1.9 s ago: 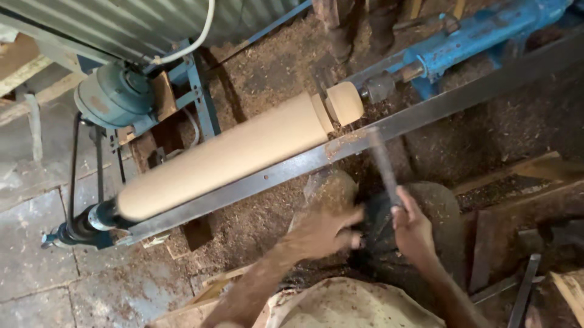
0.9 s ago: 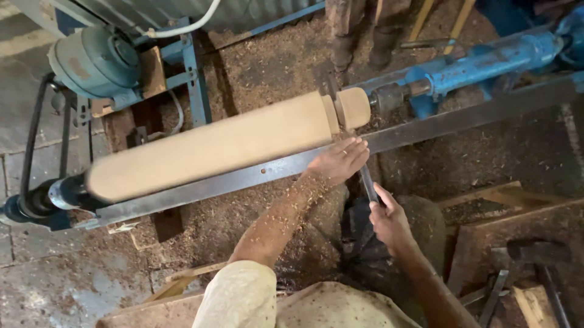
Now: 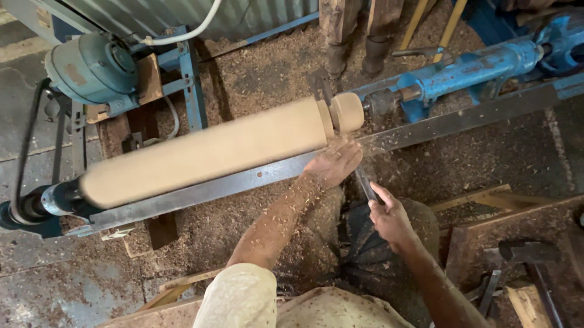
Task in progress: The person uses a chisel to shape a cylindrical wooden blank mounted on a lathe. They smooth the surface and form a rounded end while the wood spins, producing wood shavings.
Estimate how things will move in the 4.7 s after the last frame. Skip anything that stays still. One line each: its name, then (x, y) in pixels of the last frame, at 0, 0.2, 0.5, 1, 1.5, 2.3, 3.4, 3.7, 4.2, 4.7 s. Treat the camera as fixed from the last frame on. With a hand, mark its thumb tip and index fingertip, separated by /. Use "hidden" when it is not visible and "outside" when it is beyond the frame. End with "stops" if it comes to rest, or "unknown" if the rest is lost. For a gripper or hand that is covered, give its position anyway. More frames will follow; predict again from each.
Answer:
right hand: (369, 202)/(369, 184) (370, 203)/(371, 184) (369, 202)/(369, 183) (370, 201)/(369, 182) (370, 200)/(368, 184) (365, 207)/(368, 187) (372, 200)/(369, 181) (374, 202)/(371, 183) (357, 209)/(361, 191) (372, 205)/(371, 186)

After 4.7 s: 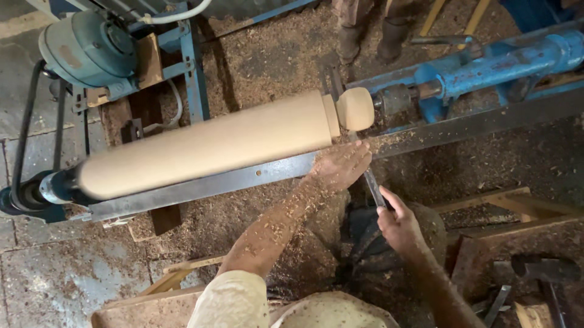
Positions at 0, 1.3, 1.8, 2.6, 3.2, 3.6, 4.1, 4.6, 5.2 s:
left hand: (359, 169)/(367, 154) (362, 166)/(375, 151) (371, 166)/(381, 151) (371, 166)/(384, 149) (378, 164)/(388, 147) (382, 162)/(389, 146) (381, 162)/(388, 143) (383, 162)/(389, 142) (381, 160)/(388, 138)
right hand: (379, 212)/(379, 190) (396, 207)/(394, 183) (386, 209)/(387, 188) (374, 209)/(376, 190) (371, 205)/(376, 188) (371, 204)/(375, 186) (370, 203)/(375, 185) (369, 201)/(376, 184) (369, 196)/(375, 179)

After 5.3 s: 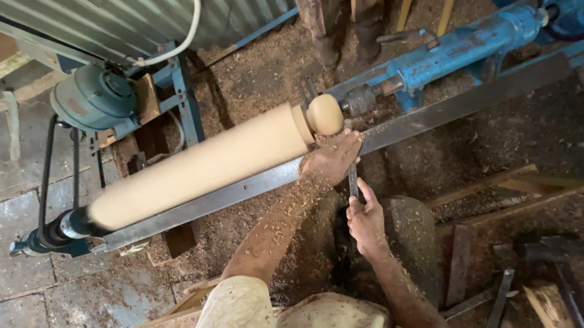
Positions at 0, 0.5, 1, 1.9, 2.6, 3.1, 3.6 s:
dark steel turning chisel: (352, 174) (354, 174) (358, 171) (344, 192) (353, 186) (331, 187) (340, 179)
left hand: (355, 163)/(358, 142) (356, 159)/(357, 138) (354, 162)/(358, 137) (335, 181)/(344, 166) (338, 174)/(344, 159) (349, 205)/(353, 184) unknown
right hand: (350, 200)/(356, 182) (353, 198)/(358, 180) (359, 194)/(363, 176) (346, 221)/(352, 203) (358, 213)/(359, 194) (341, 216)/(342, 196) (348, 215)/(346, 199)

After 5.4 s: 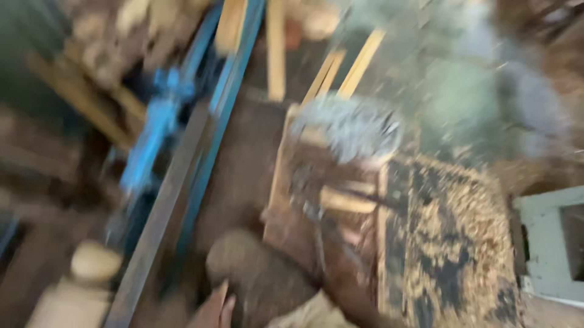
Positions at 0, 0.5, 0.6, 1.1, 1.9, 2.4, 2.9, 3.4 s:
flat skew chisel: (333, 232) (333, 232) (365, 206) (362, 199) (207, 228) outside outside outside
right hand: (335, 282)/(330, 270) (352, 226)/(351, 210) (353, 220)/(354, 199) (353, 210)/(351, 202) (324, 177)/(313, 181) (228, 277)/(217, 267) (226, 274)/(214, 266) (223, 275)/(212, 267)

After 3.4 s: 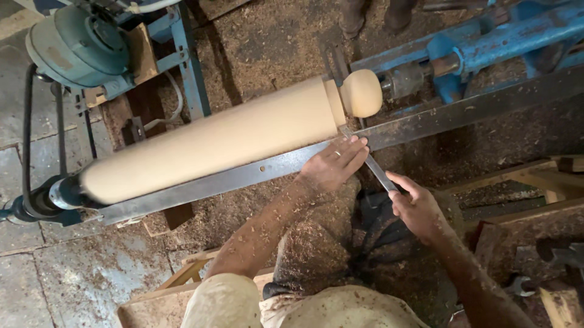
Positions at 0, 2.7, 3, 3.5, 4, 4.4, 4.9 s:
flat skew chisel: (377, 169) hidden hidden outside outside outside (424, 228)
left hand: (350, 168)/(363, 149) (401, 205)/(405, 184) (396, 200)/(399, 178) (340, 187)/(343, 164) (335, 203)/(343, 182) (369, 225)/(371, 204) (354, 199)/(361, 185)
right hand: (391, 196)/(387, 175) outside (537, 303)/(558, 283) (484, 269)/(497, 251) (476, 256)/(489, 239) (448, 246)/(455, 226) (389, 199)/(391, 179)

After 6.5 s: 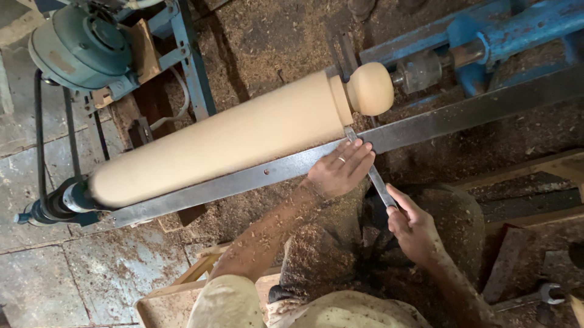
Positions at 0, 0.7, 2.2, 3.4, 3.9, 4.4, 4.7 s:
flat skew chisel: (376, 177) (376, 179) (380, 173) (384, 168) stops
left hand: (366, 168)/(369, 154) (365, 166)/(368, 154) (359, 168)/(370, 149) (355, 172)/(374, 146) (351, 171)/(374, 145) (353, 172)/(374, 146) (357, 172)/(370, 147)
right hand: (390, 211)/(389, 186) (389, 210)/(388, 186) (394, 203)/(392, 179) (404, 198)/(399, 175) (408, 196)/(405, 174) (406, 197)/(401, 172) (401, 197)/(397, 173)

